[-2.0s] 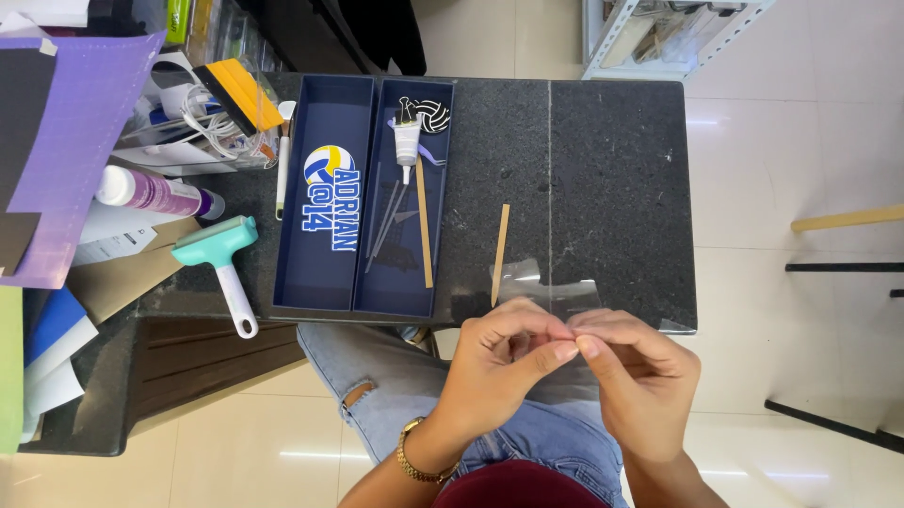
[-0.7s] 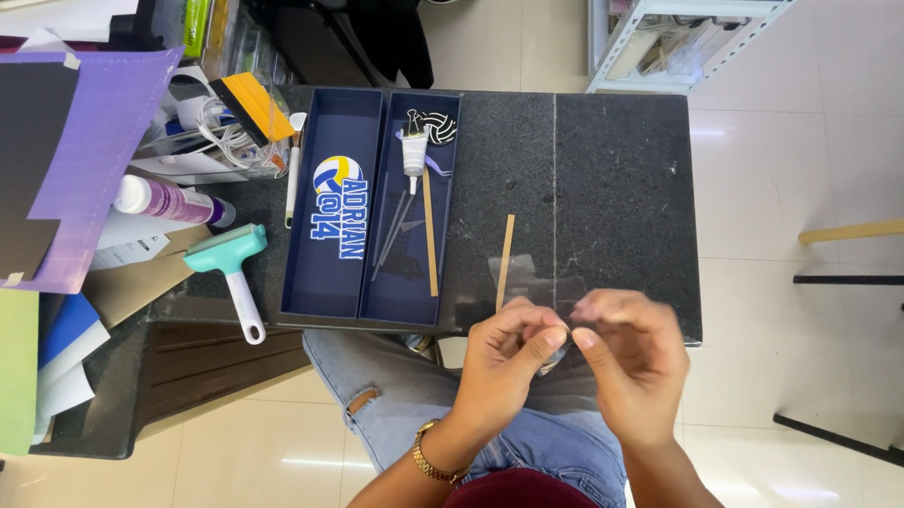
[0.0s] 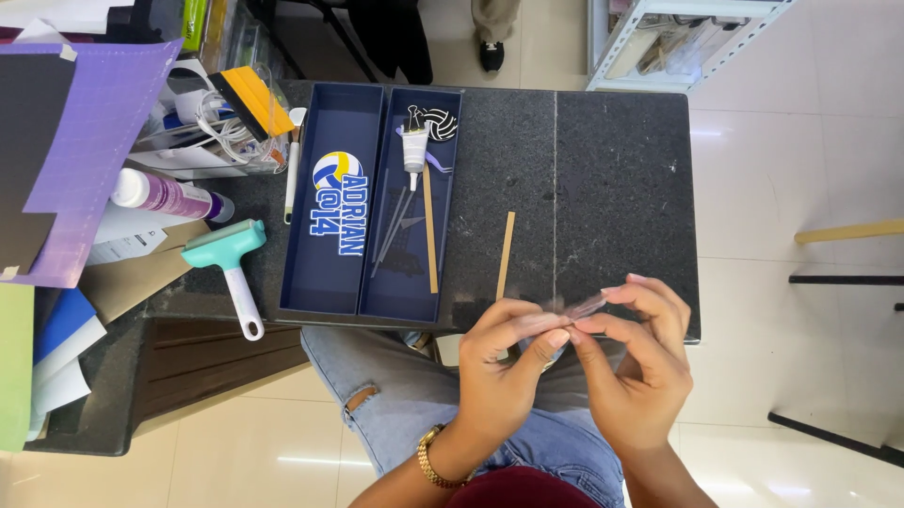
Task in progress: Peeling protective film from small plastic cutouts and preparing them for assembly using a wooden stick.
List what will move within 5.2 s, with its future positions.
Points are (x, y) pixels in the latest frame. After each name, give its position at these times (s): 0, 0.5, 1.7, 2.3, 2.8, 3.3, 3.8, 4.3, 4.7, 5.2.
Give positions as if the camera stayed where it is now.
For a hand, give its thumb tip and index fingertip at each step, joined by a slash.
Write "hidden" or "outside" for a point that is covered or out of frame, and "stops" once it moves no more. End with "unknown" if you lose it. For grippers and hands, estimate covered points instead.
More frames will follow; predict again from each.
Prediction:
clear plastic cutout: (555, 310) (527, 288) (602, 282) (639, 312) (638, 311) (655, 341) (667, 360) (665, 369) (642, 373) (587, 365)
left hand: (563, 332)/(567, 318) (536, 313)/(545, 309) (574, 313)/(606, 285) (596, 388)/(594, 381) (580, 374)/(582, 369) (602, 400)/(601, 390) (605, 414)/(603, 400) (589, 395)/(583, 393) (568, 395)/(564, 386) (568, 383)/(571, 363)
right hand: (577, 322)/(580, 323) (573, 338)/(572, 336) (683, 329)/(644, 281) (646, 349)/(647, 351) (641, 358)/(668, 321) (638, 404)/(713, 299) (649, 395)/(684, 319) (622, 396)/(676, 351) (642, 395)/(688, 369) (570, 380)/(572, 370)

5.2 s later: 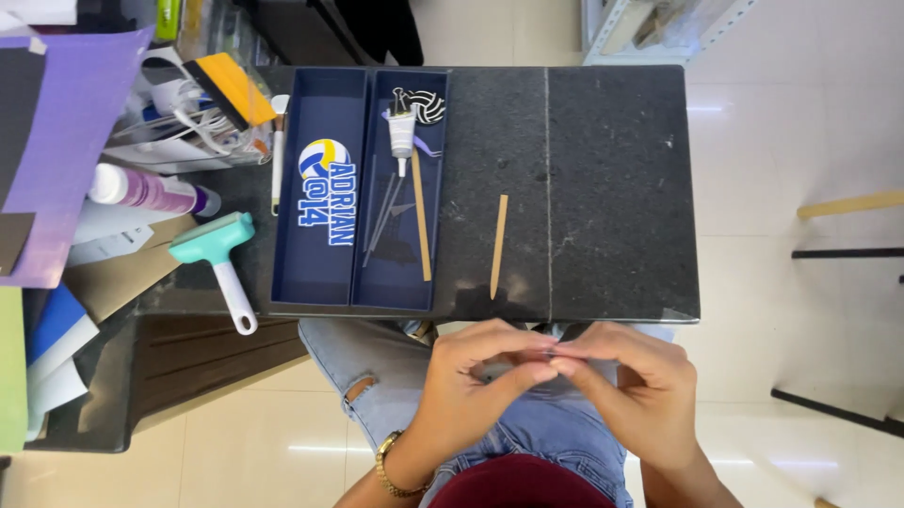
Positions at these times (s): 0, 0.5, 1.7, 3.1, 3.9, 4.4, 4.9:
clear plastic cutout: (572, 347) (532, 335) (513, 330) (501, 318) (498, 310) (496, 318) (540, 267)
left hand: (554, 366)/(556, 346) (547, 365)/(541, 346) (508, 328)/(512, 345) (476, 316)/(480, 304) (463, 300)/(453, 307) (463, 302)/(444, 304) (377, 289)/(391, 284)
right hand: (556, 363)/(557, 353) (548, 333)/(535, 323) (512, 326)/(517, 322) (515, 337)/(516, 328) (544, 310)/(537, 305) (541, 310)/(539, 302) (575, 266)/(575, 261)

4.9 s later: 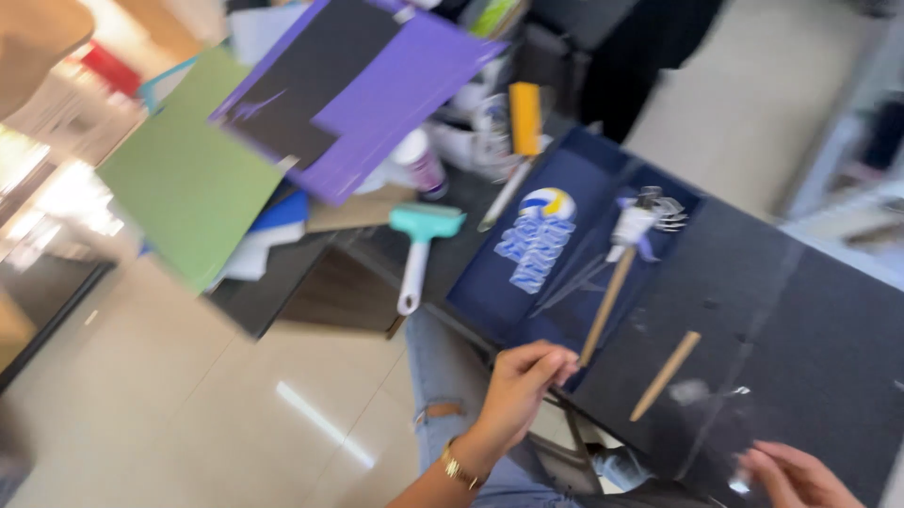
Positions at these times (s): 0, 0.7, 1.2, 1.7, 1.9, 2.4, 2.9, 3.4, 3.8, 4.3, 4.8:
clear plastic cutout: (706, 423) (653, 453) (668, 459) (732, 443) (719, 435) (729, 422) stops
purple cutting mat with black sheet: (350, 92) (350, 92) (350, 92) (350, 92) (350, 92) (344, 69) (183, 14) (144, 76) (247, 92) (461, 184) (461, 184)
Happy Birthday cutout: hidden hidden hidden hidden hidden hidden (413, 102) (414, 106) (483, 70) (634, 287) (737, 445)
left hand: (565, 356)/(576, 358) (625, 414)/(624, 405) (648, 441)/(630, 436) (557, 384)/(554, 386) (488, 337)/(496, 343) (326, 164)/(313, 151) (84, 147)/(99, 123) (108, 202)/(107, 185) (218, 194)/(197, 209) (539, 302)/(552, 287) (713, 435)/(719, 429)
right hand: (751, 449)/(752, 444) (679, 465)/(680, 455) (701, 484)/(697, 473) (768, 476)/(776, 469) (757, 459)/(773, 456) (801, 439)/(839, 429) (606, 213)/(619, 189) (441, 122)/(427, 102) (496, 74)/(504, 68) (626, 308)/(636, 309) (758, 475)/(754, 469)

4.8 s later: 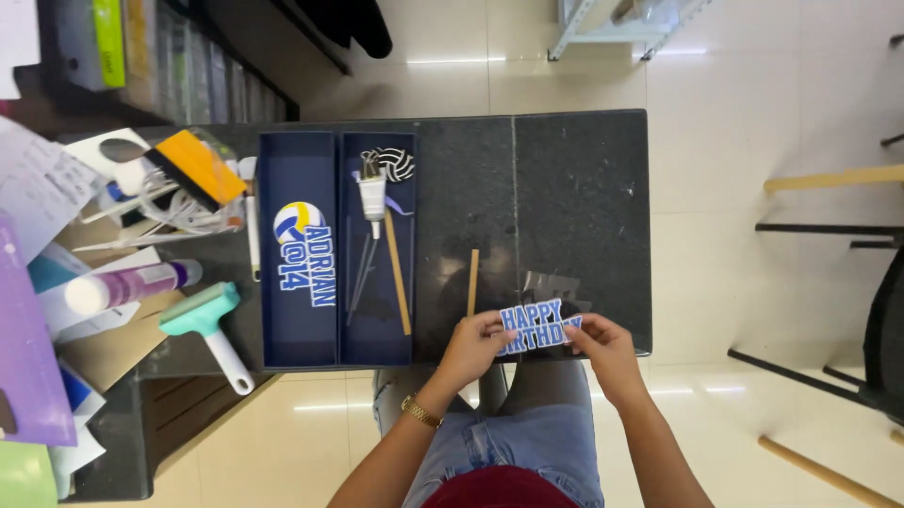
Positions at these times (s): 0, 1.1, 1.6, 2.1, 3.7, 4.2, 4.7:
Happy Birthday cutout: (537, 326) (549, 298) (550, 298) (549, 296) (542, 301) (541, 311) (541, 311)
glue tube with binder clip: (371, 196) (371, 196) (371, 196) (371, 196) (371, 196) (354, 194) (564, 369)
left hand: (517, 331)/(523, 320) (524, 302)/(510, 272) (525, 300)/(510, 270) (525, 297)/(512, 268) (559, 369)/(552, 299) (362, 217)/(349, 220) (534, 400)/(535, 386)
right hand: (566, 329)/(565, 325) (576, 311)/(583, 318) (577, 307)/(584, 315) (576, 307)/(593, 314) unknown

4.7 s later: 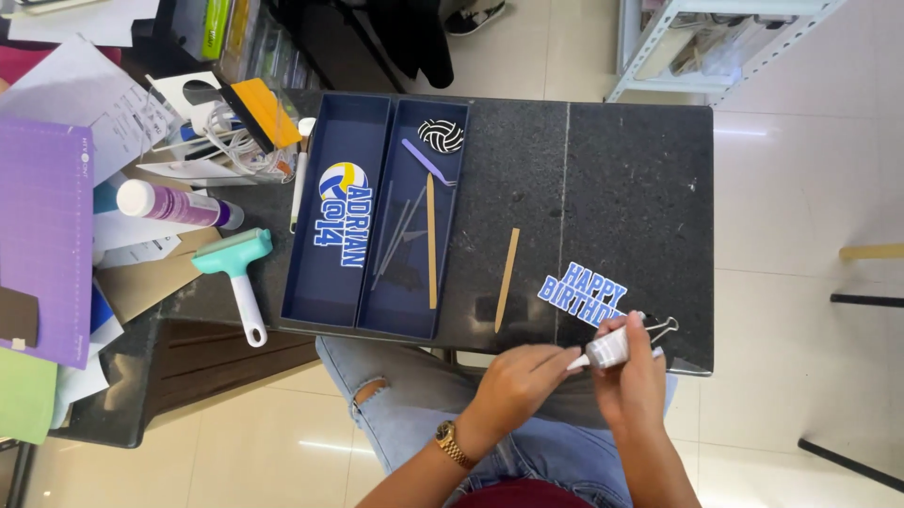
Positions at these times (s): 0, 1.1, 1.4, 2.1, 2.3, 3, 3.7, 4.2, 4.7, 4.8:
glue tube with binder clip: (610, 349) (559, 247) (552, 248) (537, 252) stops
pointed wooden stick: (506, 279) (501, 330) (393, 337) (325, 351) (322, 353) (446, 345) (510, 355) (517, 372) (521, 380) (521, 382)
flat wooden stick: (431, 241) (431, 241) (431, 241) (403, 235) (346, 282) (327, 255) stops
left hand: (574, 368)/(576, 352) (456, 366)/(480, 343) (374, 377)/(372, 348) (295, 388)/(297, 364) (287, 388)/(293, 368) (398, 371)/(412, 372) (483, 405)/(494, 414) (494, 418)/(511, 407) (498, 419)/(515, 418) (500, 419)/(516, 418)
right hand: (633, 315)/(613, 329) (545, 247)/(570, 203) (478, 233)/(468, 214) (425, 246)/(417, 259) (351, 253)/(353, 257) (405, 307)/(386, 329) (498, 365)/(472, 379) (519, 393)/(486, 404) (529, 399)/(499, 418) (531, 405)/(500, 421)

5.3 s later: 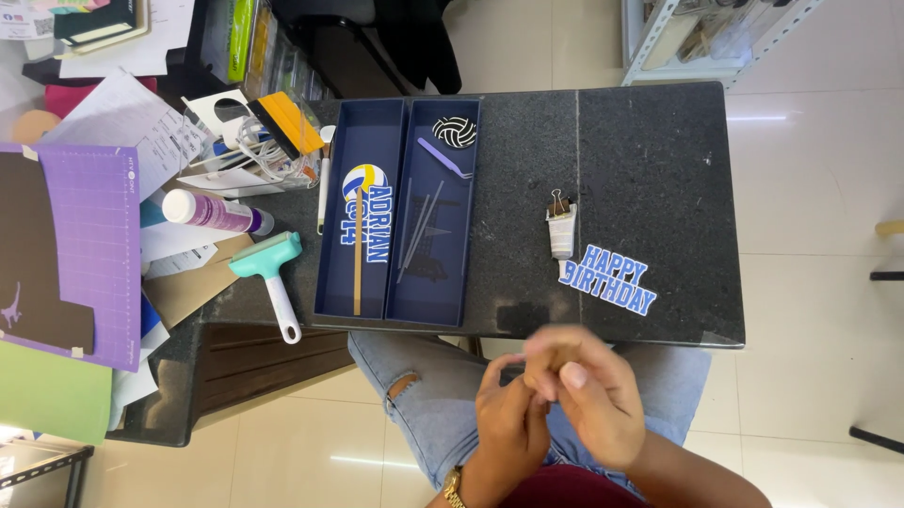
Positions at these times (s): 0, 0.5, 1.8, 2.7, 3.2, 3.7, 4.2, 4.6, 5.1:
pointed wooden stick: (551, 371) (449, 354) (428, 400) (424, 405) (445, 400) (530, 360) (536, 366) (534, 360) (485, 335)
left hand: (535, 386)/(549, 397) (475, 360)/(465, 358) (471, 398)/(459, 397) (467, 398)/(450, 398) (422, 470)/(468, 398) (529, 376)/(559, 399) (538, 380)/(563, 381) (521, 377)/(550, 373) (476, 326)/(499, 347)
right hand: (570, 368)/(526, 349) (551, 384)/(534, 373) (549, 417)/(532, 398) (545, 408)/(528, 400) (558, 388)/(549, 387) (573, 357)/(577, 342) (556, 346)/(555, 339) (562, 341)/(560, 339) (511, 402)/(515, 408)

